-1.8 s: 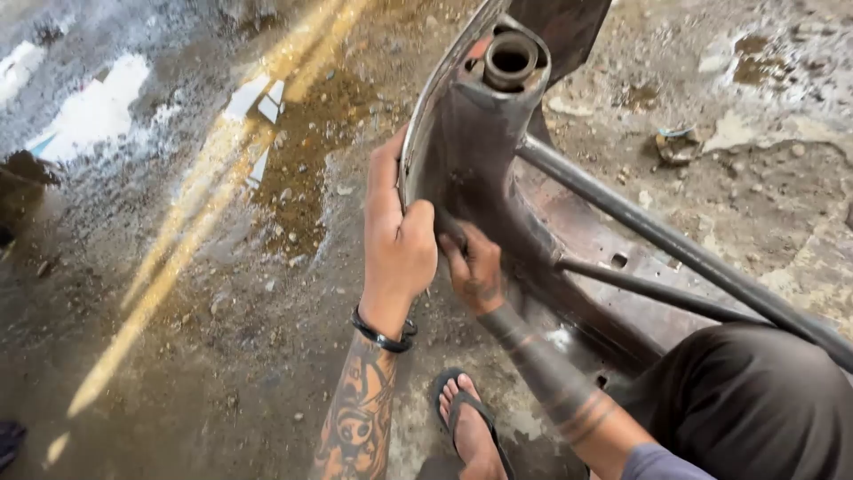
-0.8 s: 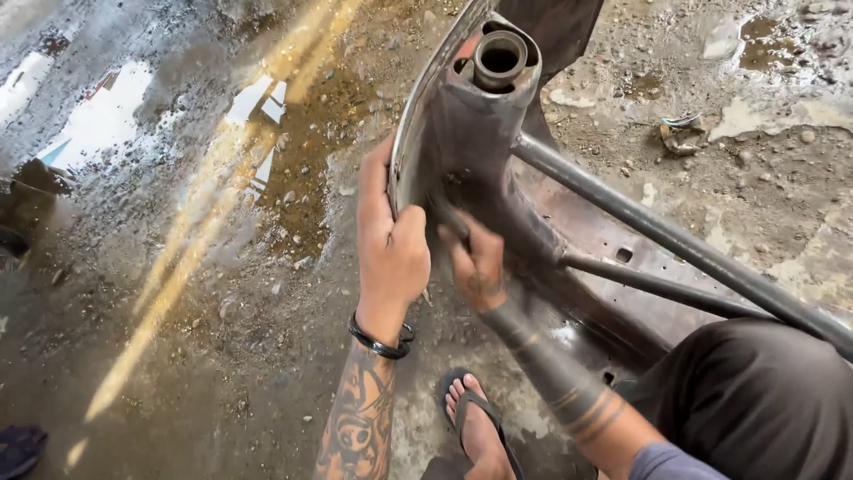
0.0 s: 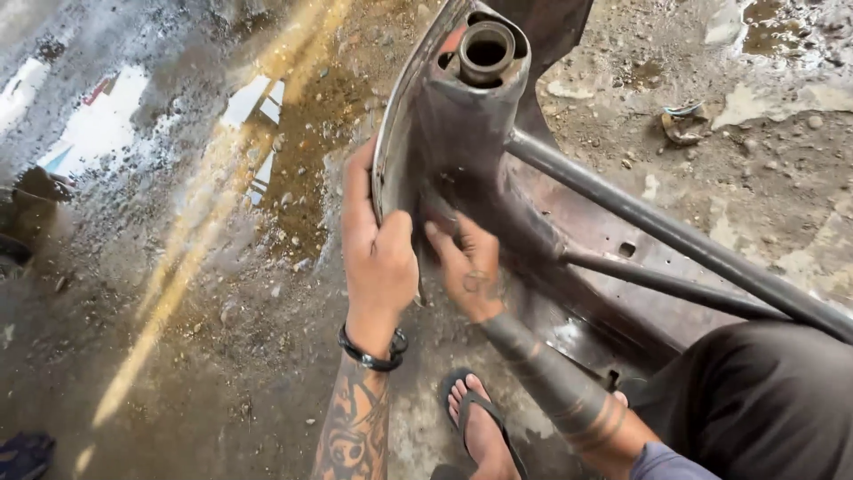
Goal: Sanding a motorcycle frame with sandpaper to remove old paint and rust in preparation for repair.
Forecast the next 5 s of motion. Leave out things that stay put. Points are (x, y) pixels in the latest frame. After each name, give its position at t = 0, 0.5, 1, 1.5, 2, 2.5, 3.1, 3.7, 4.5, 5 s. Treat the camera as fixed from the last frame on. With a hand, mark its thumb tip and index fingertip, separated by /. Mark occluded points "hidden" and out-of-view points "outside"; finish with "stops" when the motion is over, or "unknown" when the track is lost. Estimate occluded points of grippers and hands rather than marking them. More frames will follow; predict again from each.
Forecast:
folded maroon sandpaper: (439, 213) (440, 204) (440, 221) (442, 227) (448, 248) (453, 261) (448, 252) (445, 196) (454, 260) (446, 261)
bare metal scooter frame: (553, 240) (564, 235) (572, 235) (565, 238) (570, 233) (573, 233) (577, 236) (577, 231) (568, 241) (564, 247)
right hand: (431, 226)/(428, 211) (438, 224)/(430, 215) (437, 235)/(430, 219) (438, 236)/(435, 220) (446, 246)/(443, 237) (457, 261)/(456, 247) (448, 250)/(450, 242) (445, 207)/(439, 204) (460, 265)/(456, 257) (448, 257)/(445, 250)

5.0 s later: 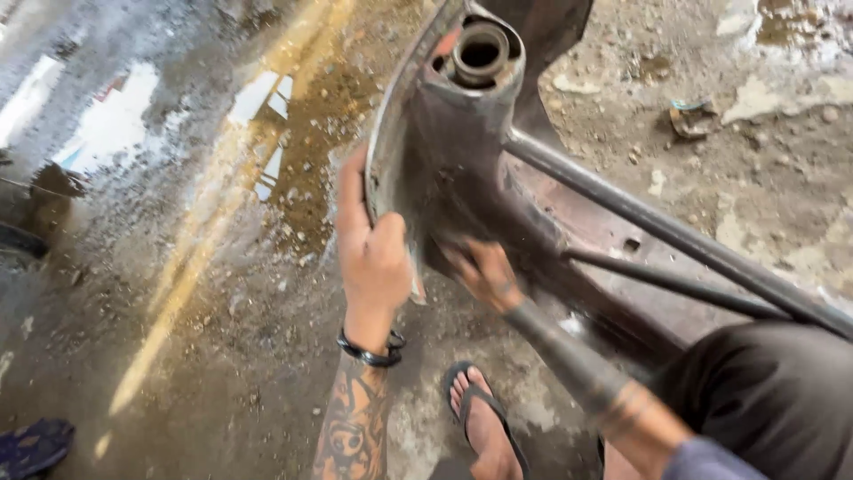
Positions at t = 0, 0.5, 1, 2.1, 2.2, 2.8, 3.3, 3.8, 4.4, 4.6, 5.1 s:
folded maroon sandpaper: (445, 253) (443, 234) (440, 216) (446, 253) (467, 269) (433, 194) (438, 201) (439, 228) (440, 253) (448, 225) (459, 228)
bare metal scooter frame: (556, 241) (556, 229) (541, 234) (549, 227) (552, 236) (552, 220) (559, 226) (575, 226) (564, 257) (539, 287) (509, 289)
left hand: (390, 229)/(381, 135) (389, 227)/(381, 129) (392, 209)/(383, 133) (388, 207)/(370, 137) (393, 213)/(387, 137) (390, 205)/(378, 140) (390, 206)/(371, 141) (389, 225)/(382, 138) (391, 214)/(385, 136) (388, 215)/(382, 139) (383, 220)/(376, 140)
right hand: (447, 249)/(445, 242) (441, 241)/(443, 244) (432, 220)/(448, 237) (455, 260)/(450, 240) (474, 271)/(469, 254) (427, 208)/(436, 216) (434, 213)/(430, 198) (435, 238)/(426, 220) (444, 265)/(433, 235) (443, 240)/(439, 244) (449, 241)/(444, 251)

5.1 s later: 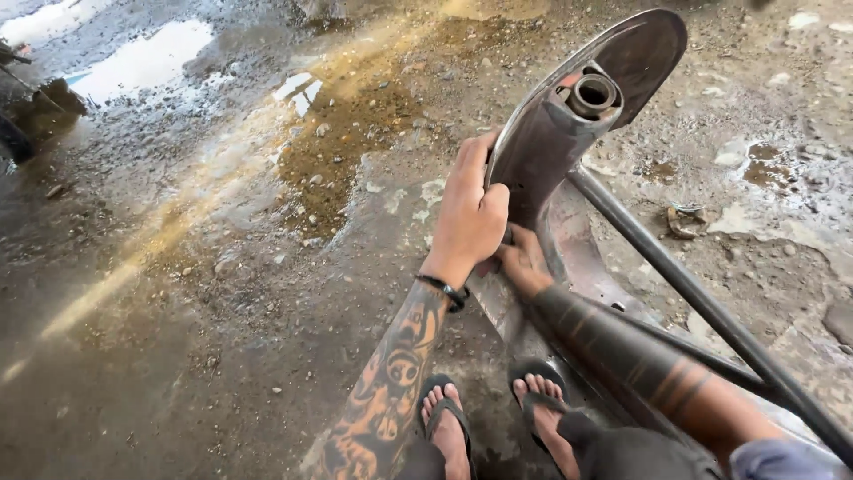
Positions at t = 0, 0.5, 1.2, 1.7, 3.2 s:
folded maroon sandpaper: (507, 237) (497, 238) (485, 238) (490, 235) (670, 249)
bare metal scooter frame: (573, 273) (577, 209) (590, 226) (578, 236) (587, 241)
left hand: (486, 194)/(506, 133) (489, 196)/(504, 132) (476, 238)/(472, 188) (486, 218)/(490, 165) (509, 196)/(515, 141)
right hand: (496, 245)/(487, 254) (476, 281)/(467, 256) (499, 248)/(491, 227) (489, 239)/(488, 220) (695, 242)/(678, 241)

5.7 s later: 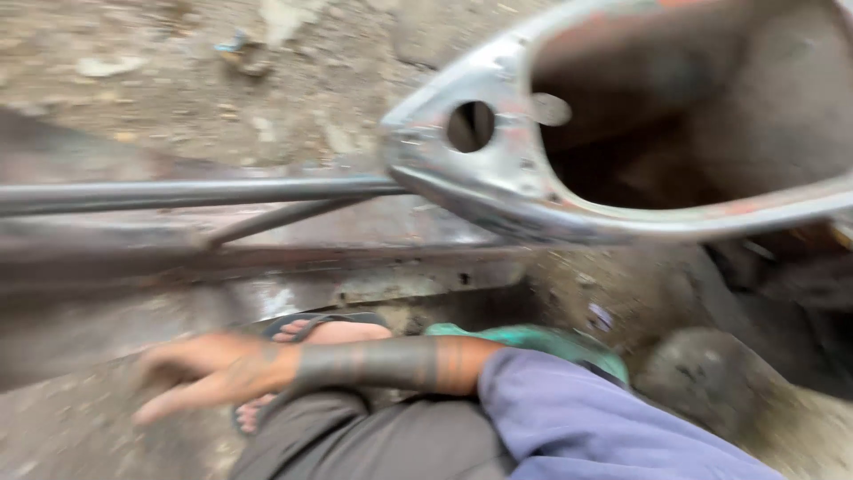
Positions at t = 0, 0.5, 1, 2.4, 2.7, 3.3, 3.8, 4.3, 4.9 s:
folded maroon sandpaper: hidden outside outside outside outside (35, 351) outside outside outside
bare metal scooter frame: (267, 240) (267, 240) (243, 226) (191, 175) (176, 174) (151, 197) (151, 197) (151, 197) (110, 172)
right hand: (142, 421)/(133, 397) (201, 308)/(204, 308) (274, 367)/(244, 355) (193, 182)/(209, 177) (185, 167)/(200, 174) (74, 360)/outside outside outside outside

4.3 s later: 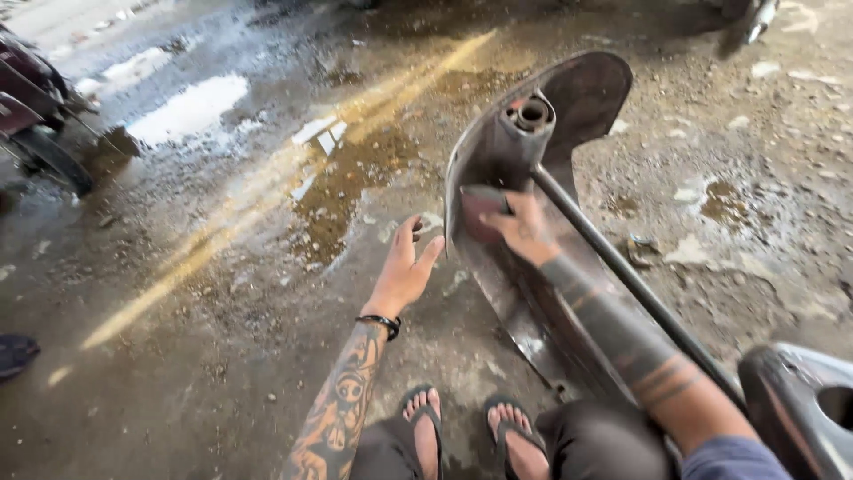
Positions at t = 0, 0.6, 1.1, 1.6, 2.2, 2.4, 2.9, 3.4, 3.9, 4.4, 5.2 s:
folded maroon sandpaper: (484, 213) (480, 247) (479, 227) (483, 229) (485, 231) (476, 213) (478, 204) (469, 214) (472, 216) (468, 217) (480, 228)
bare metal scooter frame: (553, 273) (548, 259) (559, 252) (558, 251) (554, 253) (549, 251) (541, 254) (552, 254) (554, 253) (545, 257) (548, 258)
left hand: (441, 238)/(417, 220) (462, 213)/(451, 185) (449, 198)/(455, 175) (445, 200)/(455, 180) (447, 197)/(455, 178) (445, 195)/(455, 179) (442, 199)/(450, 180) (452, 212)/(449, 185) (452, 220)/(450, 190) stops
right hand: (471, 213)/(471, 206) (475, 247)/(480, 236) (476, 229)/(478, 218) (477, 231)/(480, 223) (484, 236)/(483, 233) (469, 219)/(469, 218) (469, 209)/(472, 198) (463, 214)/(466, 204) (465, 221)/(467, 216) (459, 221)/(464, 208) (476, 231)/(479, 225)

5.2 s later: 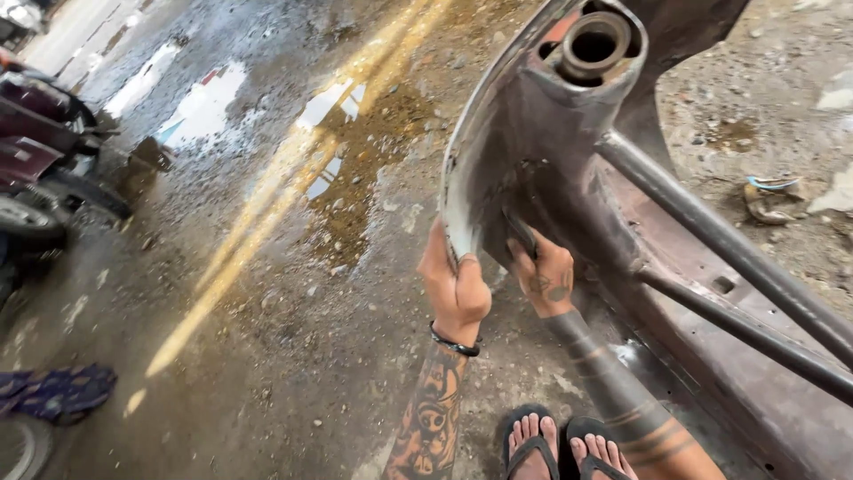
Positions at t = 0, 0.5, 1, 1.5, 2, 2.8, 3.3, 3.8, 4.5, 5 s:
bare metal scooter frame: (632, 261) (641, 251) (653, 246) (662, 248) (654, 246) (658, 353) (706, 436) (653, 339) (655, 253) (666, 249)
left hand: (461, 254)/(451, 198) (465, 255)/(452, 199) (466, 258)/(451, 201) (466, 257)/(445, 195) (466, 259)/(447, 197) (514, 356)/(508, 329) (537, 445)/(546, 412) (524, 364)/(520, 339) (438, 273)/(423, 253) (464, 261)/(443, 222)
right hand: (512, 239)/(514, 226) (515, 236)/(518, 228) (510, 233)/(512, 225) (508, 238)/(508, 236) (506, 239)/(506, 239) (555, 413)/(558, 395) (577, 451)/(596, 432) (550, 356)/(555, 342) (507, 231)/(504, 233) (509, 232)/(512, 254)

